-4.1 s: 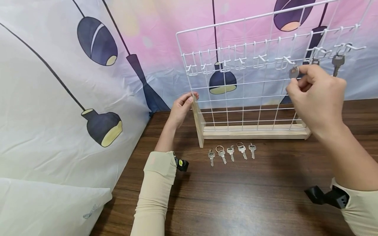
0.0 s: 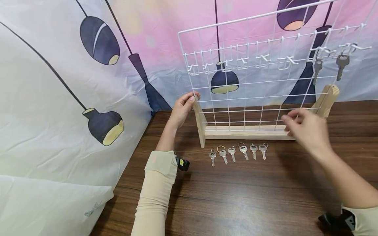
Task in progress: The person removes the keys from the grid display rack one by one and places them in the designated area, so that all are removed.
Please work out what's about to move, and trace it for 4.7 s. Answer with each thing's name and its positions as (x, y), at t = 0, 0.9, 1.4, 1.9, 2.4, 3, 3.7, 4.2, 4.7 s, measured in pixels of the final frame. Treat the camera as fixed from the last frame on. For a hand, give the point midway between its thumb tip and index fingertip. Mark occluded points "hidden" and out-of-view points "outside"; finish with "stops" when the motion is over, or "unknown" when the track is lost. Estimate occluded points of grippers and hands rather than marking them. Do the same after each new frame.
silver key with ring: (318, 67) (318, 66) (324, 69) (337, 67) (325, 84) (295, 115) (277, 142) (275, 150) (274, 150)
right hand: (281, 117) (316, 63) (323, 64) (332, 66) (319, 83) (291, 115) (272, 145) (269, 153) (269, 153)

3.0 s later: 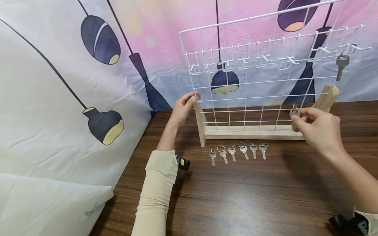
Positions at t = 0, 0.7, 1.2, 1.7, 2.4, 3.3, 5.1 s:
silver key with ring: (295, 115) (277, 142) (275, 149) stops
silver key with ring: (342, 62) (342, 62) (342, 62) (342, 62) (342, 62) (342, 62) (350, 76)
right hand: (291, 115) (272, 145) (269, 152) (269, 152) (270, 151) (349, 57) (347, 75)

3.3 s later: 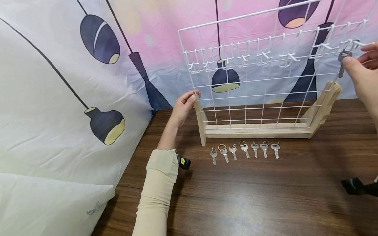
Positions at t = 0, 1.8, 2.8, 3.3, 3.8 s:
silver key with ring: (344, 58) (354, 72) (301, 122) (293, 139) (287, 149)
right hand: (351, 53) (349, 72) (297, 123) (287, 142) (284, 152)

